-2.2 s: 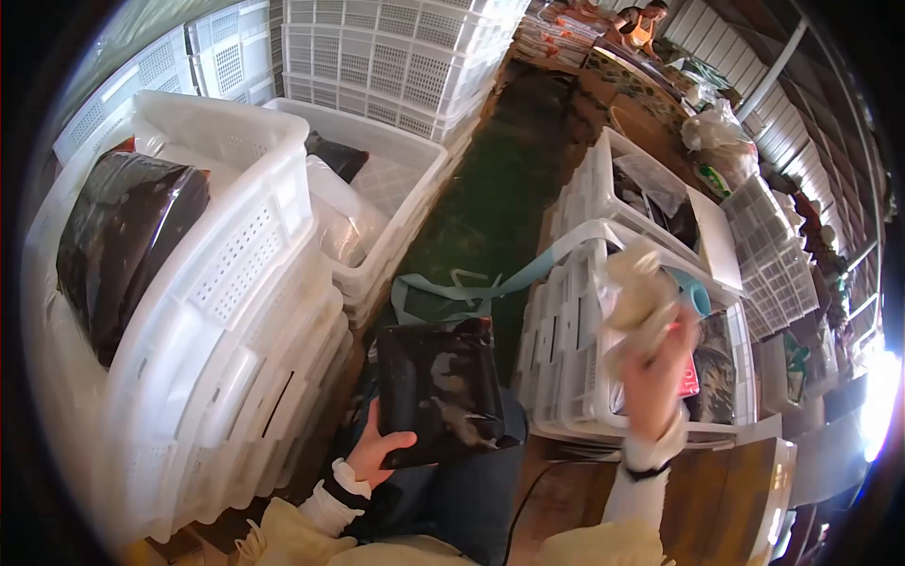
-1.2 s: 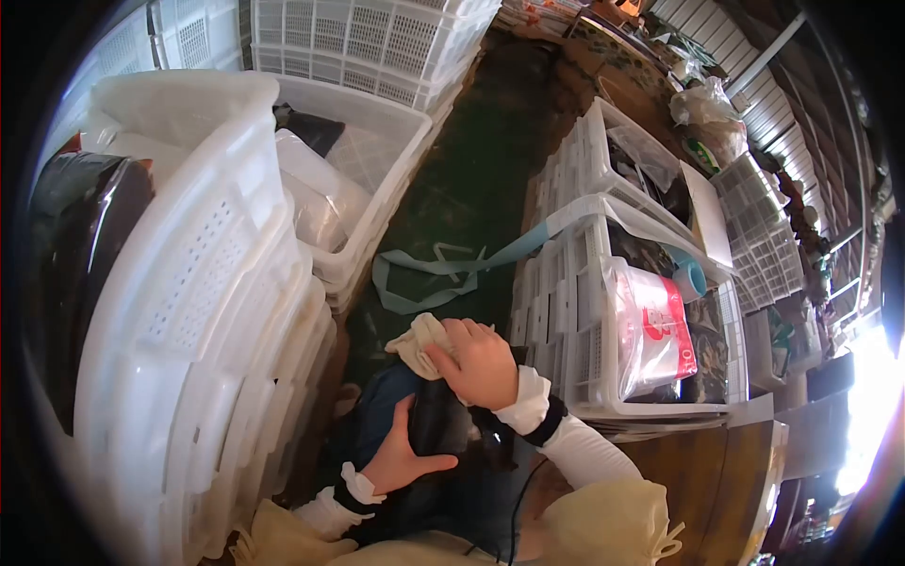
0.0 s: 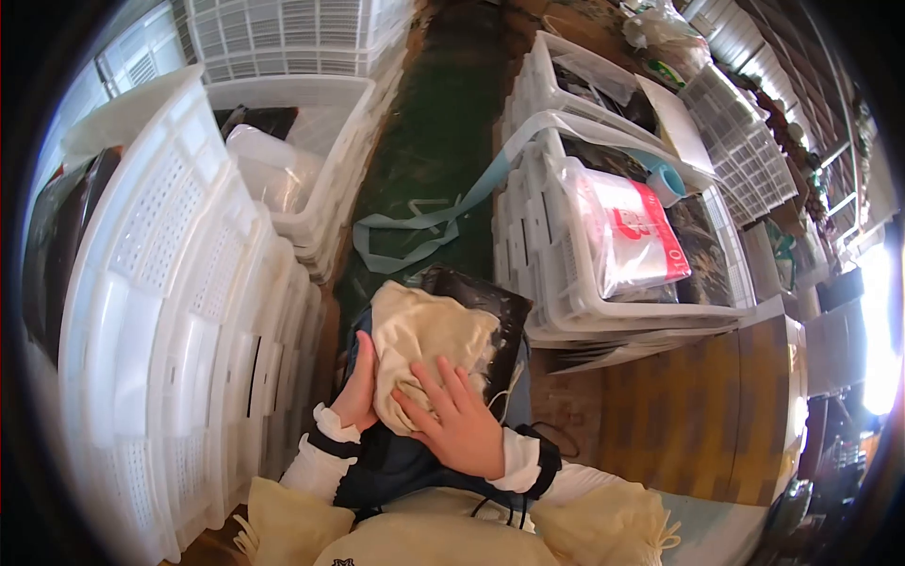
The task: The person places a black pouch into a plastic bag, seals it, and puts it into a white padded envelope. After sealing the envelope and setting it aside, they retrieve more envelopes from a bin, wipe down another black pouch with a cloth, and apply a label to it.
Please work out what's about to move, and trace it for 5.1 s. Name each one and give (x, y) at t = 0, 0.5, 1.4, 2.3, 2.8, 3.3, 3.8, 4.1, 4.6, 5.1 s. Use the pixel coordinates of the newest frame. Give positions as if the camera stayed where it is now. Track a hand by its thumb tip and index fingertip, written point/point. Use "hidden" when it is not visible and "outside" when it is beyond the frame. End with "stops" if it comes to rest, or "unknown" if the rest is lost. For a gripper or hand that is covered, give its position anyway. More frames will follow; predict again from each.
black pouch: (481, 314) (448, 340) (464, 353) (440, 366) (460, 357) (456, 336) (448, 308) (432, 266) (437, 339) (464, 388)
beige cloth: (428, 344) (508, 351) (561, 329) (524, 359) (562, 379) (573, 439) (610, 337) (502, 401) (575, 366) (524, 301)
left hand: (356, 328)/(413, 329) (440, 373)/(416, 322) (389, 357)/(428, 349) (366, 346)/(393, 319) (378, 343)/(425, 320) (371, 352)/(400, 309) (383, 392)/(360, 310) (337, 344)/(398, 283) (331, 337)/(375, 309) (453, 372)/(428, 325)
right hand: (429, 427)/(414, 376) (494, 389)/(513, 347) (508, 350)/(509, 313) (459, 387)/(459, 350) (512, 389)/(518, 361) (538, 397)/(550, 372) (586, 325)/(610, 308) (494, 368)/(491, 345) (516, 393)/(522, 365) (511, 293)/(516, 287)

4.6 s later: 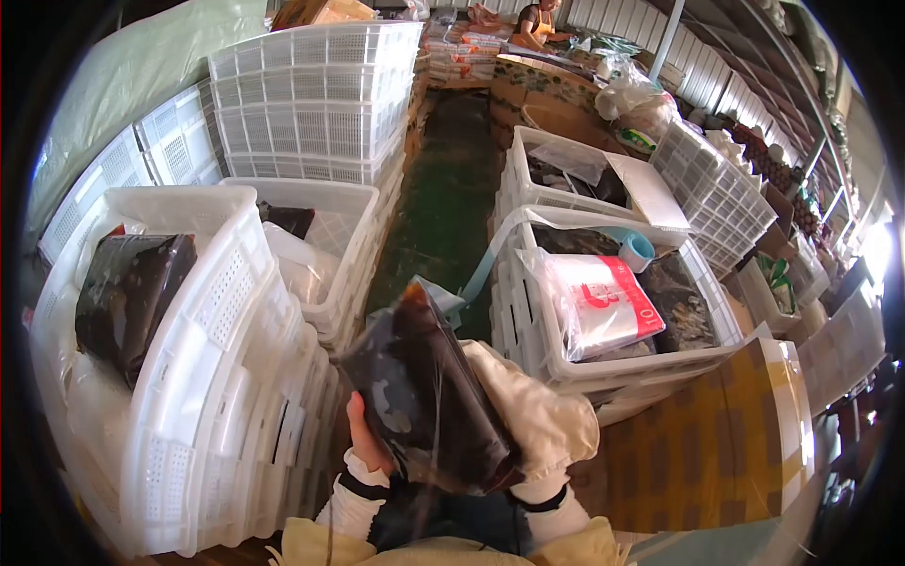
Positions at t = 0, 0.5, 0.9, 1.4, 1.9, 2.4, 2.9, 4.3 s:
black pouch: (428, 396) (454, 437) (433, 458) (439, 434) (477, 434) (470, 432) (475, 457) (480, 430)
beige cloth: (537, 410) (505, 373) (430, 390) (466, 359) (586, 417) (628, 397) (480, 416) (678, 325)
left hand: (349, 393)/(382, 376) (444, 425)/(426, 392) (390, 373)/(425, 385) (407, 384)/(427, 388) (459, 427)/(439, 401) (456, 442)/(434, 390) (455, 482)/(447, 419) (452, 403)/(423, 381)
right hand: (493, 436)/(497, 415) (491, 363)/(496, 359) (416, 411)/(408, 381) (473, 421)/(465, 386) (599, 417)/(602, 392) (660, 393)/(662, 380) (502, 426)/(484, 412) (498, 258)/(494, 235)

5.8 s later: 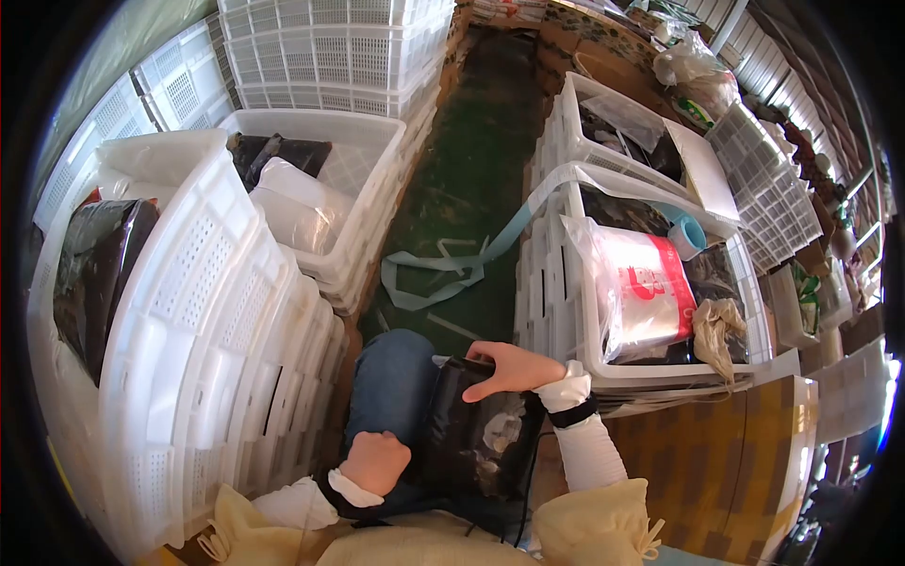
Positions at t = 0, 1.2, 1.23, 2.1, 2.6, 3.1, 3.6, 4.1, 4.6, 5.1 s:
black pouch: (481, 439) (467, 441) (468, 440) (459, 428) (459, 428) (459, 428) (459, 428) (459, 428) (459, 428) (464, 422)
blue label roll with trailing strip: (552, 181) (552, 181) (552, 181) (545, 209) (547, 273) (566, 287) (527, 223) (548, 229) stops
white printed label: hidden hidden hidden (553, 199) (593, 229) (625, 243) (719, 344) (492, 402) (527, 441) (484, 443)
left hand: (387, 457)/(389, 454) (441, 455)/(431, 379) (440, 451)/(431, 376) (535, 215)/(538, 199) (552, 258)/(568, 213) (579, 288)/(599, 232) (543, 258)/(546, 249) (465, 377)/(464, 370) (392, 426)/(395, 397) (450, 479)/(465, 434)
right hand: (467, 397)/(473, 367) (519, 422)/(546, 386) (519, 419)/(545, 384) (524, 391)/(542, 354) (584, 303)/(600, 265) (609, 282)/(615, 269) (691, 340)/(706, 330) (528, 431)/(544, 415) (537, 452)/(537, 453) (493, 446)/(493, 451)

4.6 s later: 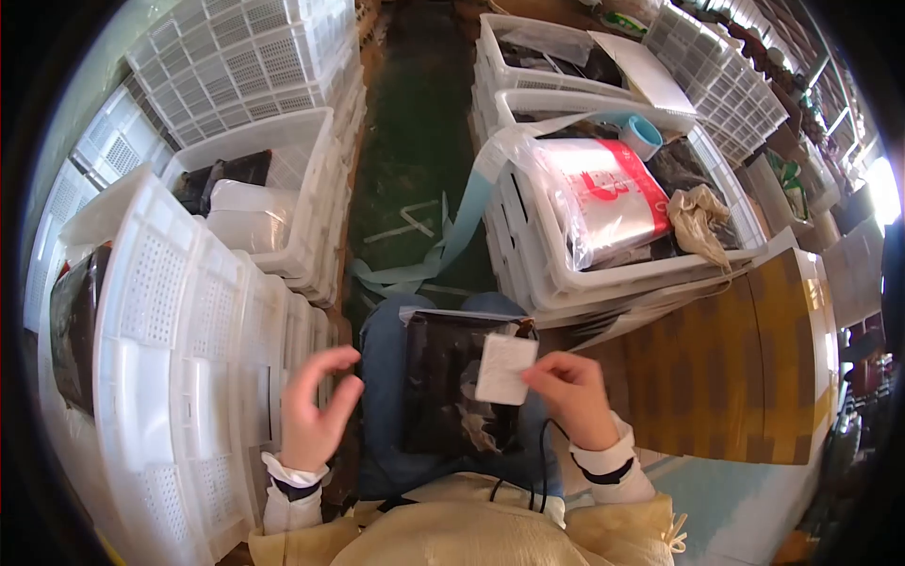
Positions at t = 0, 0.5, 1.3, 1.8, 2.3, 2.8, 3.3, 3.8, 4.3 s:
black pouch: (461, 385) (463, 375) (461, 351) stops
white printed label: (505, 369) (471, 386) (473, 381) (471, 383) (473, 386) (458, 351) stops
left hand: (362, 385)/(358, 355) (449, 433)/(449, 381) (457, 394)/(459, 348) (444, 385)/(453, 341) (463, 402)/(479, 368) (471, 415)/(470, 335) (476, 429)/(491, 360) (457, 290)/(449, 234) (553, 186)/(563, 178)
right hand: (522, 380)/(524, 382) (483, 388)/(486, 394) (489, 395)/(482, 361) (478, 419)/(462, 391) (498, 436)/(492, 397) (491, 380)/(516, 325) (600, 298)/(591, 274) (594, 191)/(597, 200) (629, 178)/(633, 180)

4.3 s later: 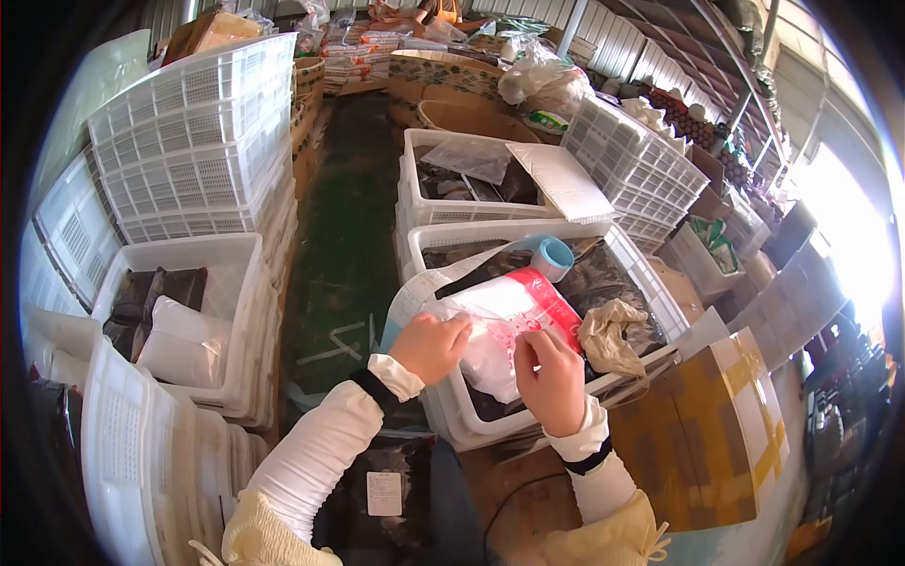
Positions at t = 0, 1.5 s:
left hand: (456, 345)/(467, 333) (416, 278)/(422, 269)
right hand: (521, 346)/(525, 348) (492, 376)/(520, 343)

